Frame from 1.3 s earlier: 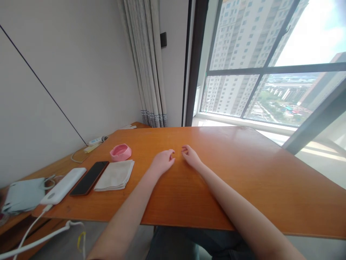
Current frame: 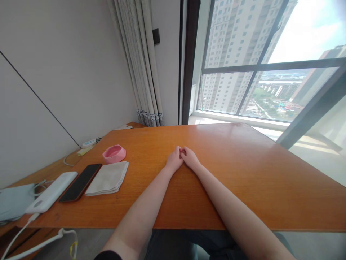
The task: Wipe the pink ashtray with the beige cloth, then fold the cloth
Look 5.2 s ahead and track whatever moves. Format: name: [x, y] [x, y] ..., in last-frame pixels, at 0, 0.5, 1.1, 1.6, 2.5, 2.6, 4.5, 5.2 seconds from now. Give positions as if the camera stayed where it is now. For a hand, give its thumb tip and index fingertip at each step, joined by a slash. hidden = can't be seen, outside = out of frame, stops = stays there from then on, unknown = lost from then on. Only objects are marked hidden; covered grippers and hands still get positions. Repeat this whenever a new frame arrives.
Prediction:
pink ashtray: [114, 154] [114, 154] [117, 152] [180, 155] [182, 155] [182, 154] hidden [170, 147]
beige cloth: [108, 178] [108, 178] [108, 178] [108, 178] [108, 178] [110, 178] [182, 153] [176, 154]
left hand: [184, 156]/[182, 153] [177, 156]/[179, 151] [126, 158]/[123, 152] [183, 166]/[183, 161] [103, 171]/[102, 171] [101, 176]/[99, 176] unknown
right hand: [182, 154]/[180, 154] [181, 152]/[179, 153] [180, 152]/[179, 152] [185, 146]/[183, 143] [189, 149]/[185, 144] [189, 149]/[185, 144] [180, 162]/[180, 157] [176, 157]/[172, 157]

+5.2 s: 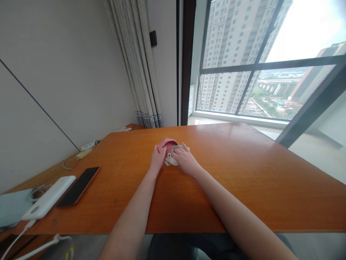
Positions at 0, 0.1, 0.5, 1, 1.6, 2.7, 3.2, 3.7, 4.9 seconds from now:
left hand: [165, 146]/[163, 147] [168, 146]/[163, 145] [163, 145]/[160, 141] [167, 147]/[161, 142] [170, 147]/[163, 143] [171, 147]/[158, 136] [169, 147]/[156, 135] [166, 148]/[159, 137] [173, 150]/[165, 142]

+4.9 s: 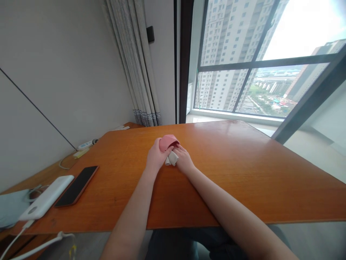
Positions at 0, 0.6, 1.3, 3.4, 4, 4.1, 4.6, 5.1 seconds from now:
pink ashtray: [169, 143] [167, 144] [157, 145] [179, 151] [178, 148] [179, 151] [175, 146] [177, 148]
beige cloth: [172, 157] [169, 158] [173, 156] [187, 142] [188, 139] [186, 140] [189, 141] [187, 139]
left hand: [172, 148]/[164, 140] [167, 149]/[164, 138] [156, 145]/[154, 143] [174, 145]/[176, 143] [174, 144]/[171, 141] [175, 145]/[175, 144] [173, 144]/[167, 141] [171, 143]/[172, 140]
right hand: [172, 154]/[169, 152] [170, 155]/[165, 150] [173, 153]/[169, 147] [186, 146]/[183, 143] [187, 145]/[184, 139] [187, 144]/[184, 140] [184, 144]/[183, 141] [184, 143]/[182, 139]

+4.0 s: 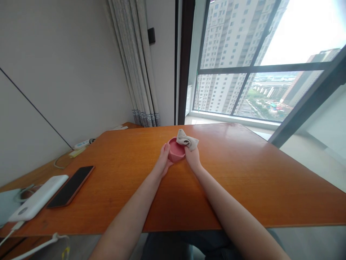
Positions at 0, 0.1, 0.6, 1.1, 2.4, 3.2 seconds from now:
pink ashtray: [176, 149] [177, 153] [173, 147] [175, 149] [175, 148] [159, 147]
beige cloth: [187, 140] [184, 142] [187, 143] [185, 140] [183, 144] [169, 149]
left hand: [171, 145]/[169, 142] [173, 146]/[173, 145] [170, 145]/[165, 142] [169, 144]/[170, 141] [171, 146]/[165, 143] [154, 144]/[158, 142]
right hand: [185, 146]/[182, 140] [185, 145]/[182, 141] [183, 145]/[181, 142] [182, 144]/[180, 140] [184, 148]/[183, 138] [169, 153]/[167, 144]

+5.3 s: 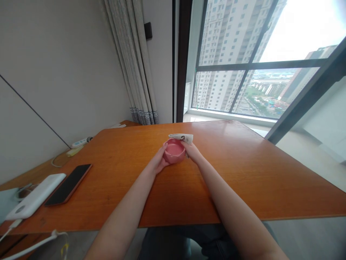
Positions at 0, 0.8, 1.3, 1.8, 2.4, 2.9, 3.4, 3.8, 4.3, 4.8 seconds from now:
pink ashtray: [174, 151] [175, 152] [175, 151] [170, 145] [170, 146] [173, 148] [178, 150] [172, 146] [175, 152] [174, 148]
beige cloth: [183, 138] [182, 139] [184, 139] [185, 142] [184, 145] [186, 141] [185, 137] [186, 143] [184, 139] [187, 143]
left hand: [169, 144]/[171, 143] [168, 145]/[170, 145] [167, 143]/[174, 143] [167, 143]/[164, 138] [169, 145]/[161, 138] [168, 144]/[168, 143] [168, 143]/[173, 145] [167, 143]/[165, 143] [166, 143]/[171, 145] [172, 148]/[169, 145]

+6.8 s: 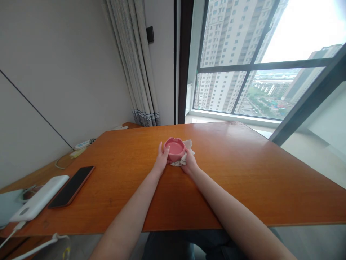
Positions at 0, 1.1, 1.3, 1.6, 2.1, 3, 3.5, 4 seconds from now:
pink ashtray: [175, 149] [172, 150] [174, 149] [172, 150] [175, 150] [186, 145] [232, 145] hidden
beige cloth: [185, 153] [183, 154] [184, 154] [182, 155] [185, 154] [173, 167] stops
left hand: [172, 147]/[161, 142] [163, 143]/[168, 145] [167, 144]/[166, 146] [165, 144]/[167, 145] [168, 145]/[171, 146] [171, 148]/[170, 146] [178, 164]/[180, 156] [177, 161]/[180, 154]
right hand: [183, 147]/[180, 146] [181, 146]/[178, 146] [181, 147]/[178, 145] [180, 146]/[176, 146] [181, 146]/[179, 146] [193, 140]/[190, 141] [242, 143]/[241, 146] unknown

